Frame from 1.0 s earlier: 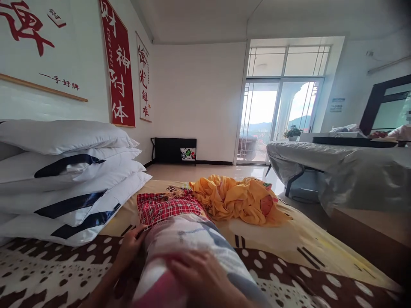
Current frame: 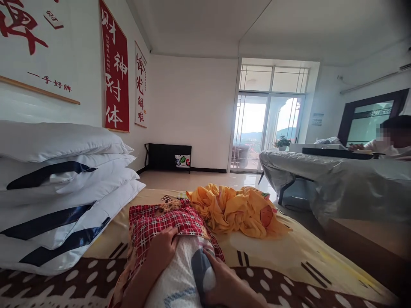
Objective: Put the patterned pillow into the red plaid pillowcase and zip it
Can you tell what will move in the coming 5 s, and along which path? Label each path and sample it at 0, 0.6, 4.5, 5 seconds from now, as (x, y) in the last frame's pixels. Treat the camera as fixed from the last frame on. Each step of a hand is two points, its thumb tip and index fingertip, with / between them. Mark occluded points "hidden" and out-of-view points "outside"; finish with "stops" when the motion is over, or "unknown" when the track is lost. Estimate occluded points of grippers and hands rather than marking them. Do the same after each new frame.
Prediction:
patterned pillow: (180, 274) (190, 285) hidden (181, 283)
left hand: (175, 235)/(179, 235) (186, 249)/(188, 256) (183, 254)/(191, 246) (121, 261)/(127, 252)
right hand: (208, 304)/(202, 248) (203, 259)/(193, 247) unknown

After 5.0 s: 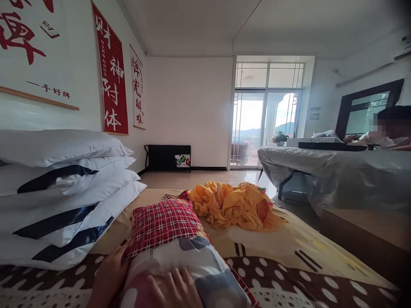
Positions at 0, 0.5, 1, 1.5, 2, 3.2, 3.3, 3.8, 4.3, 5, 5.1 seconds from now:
patterned pillow: (180, 269) (184, 269) (182, 262) (176, 268) (184, 274) (176, 271) (173, 272) (172, 269) (170, 290) (175, 270) (176, 270)
left hand: (126, 254)/(131, 247) (143, 256)/(144, 267) (134, 263)/(138, 260) (182, 224)/(187, 217) (192, 244)/(201, 245) (140, 254)/(146, 252) (140, 252)/(145, 254) (186, 228)/(192, 228) (184, 245)/(191, 246) (131, 252)/(142, 244) (127, 258)/(137, 254)
right hand: (151, 299)/(145, 280) (167, 268)/(164, 258) (172, 302)/(165, 276) (191, 305)/(190, 244) (195, 266)/(191, 246) (179, 301)/(170, 276) (200, 277)/(198, 250) (169, 277)/(170, 255) (184, 257)/(181, 248) (149, 278)/(148, 262) (156, 269)/(154, 257)

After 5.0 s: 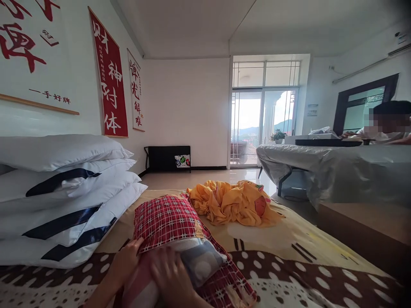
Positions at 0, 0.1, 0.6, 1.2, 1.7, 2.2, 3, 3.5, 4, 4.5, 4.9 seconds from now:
patterned pillow: (177, 265) (178, 265) (194, 251) (177, 268) (171, 268) (163, 295) (173, 267) (184, 244) (183, 253) (190, 248) (186, 248)
red plaid pillowcase: (170, 224) (168, 224) (173, 228) (171, 226) (164, 232) (169, 234) (172, 230) (174, 229) (175, 225) (175, 236) (175, 235)
left hand: (135, 250)/(145, 242) (131, 256)/(141, 252) (153, 261)/(156, 268) (142, 258)/(151, 257) (183, 226)/(189, 225) (185, 248)/(191, 248) (122, 272)/(130, 264) (138, 262)/(138, 266) (164, 243)/(168, 236) (188, 227)/(193, 227) (189, 245)/(195, 247)
right hand: (153, 273)/(151, 258) (159, 265)/(156, 253) (176, 245)/(171, 242) (206, 248)/(209, 238) (168, 290)/(171, 251) (182, 260)/(178, 251) (149, 280)/(144, 265) (175, 244)/(169, 237) (193, 261)/(192, 265) (177, 289)/(178, 252) unknown

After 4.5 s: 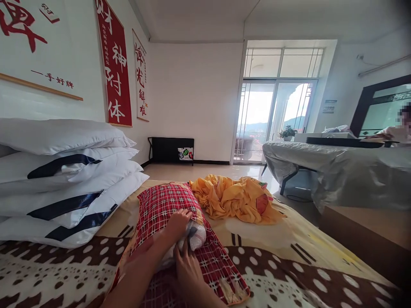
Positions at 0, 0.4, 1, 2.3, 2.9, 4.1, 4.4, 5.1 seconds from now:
patterned pillow: (186, 240) (182, 239) (177, 239) (185, 238) (174, 240) hidden hidden hidden
red plaid pillowcase: (172, 227) (173, 226) (172, 227) (170, 221) (177, 243) (177, 242) (179, 241) (187, 232)
left hand: (186, 220)/(191, 220) (185, 237)/(192, 240) (156, 244)/(163, 223) (165, 252)/(181, 241) (177, 282)/(175, 275) (150, 224)/(142, 229) (148, 236)/(138, 245) (151, 251)/(153, 257)

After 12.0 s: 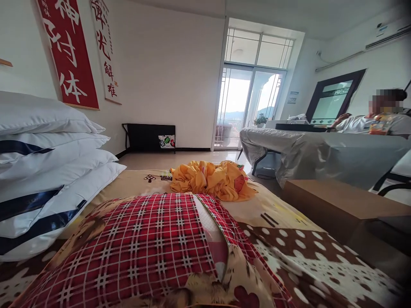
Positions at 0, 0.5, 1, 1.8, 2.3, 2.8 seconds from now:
red plaid pillowcase: (157, 252) (157, 252) (157, 252) (165, 224) stops

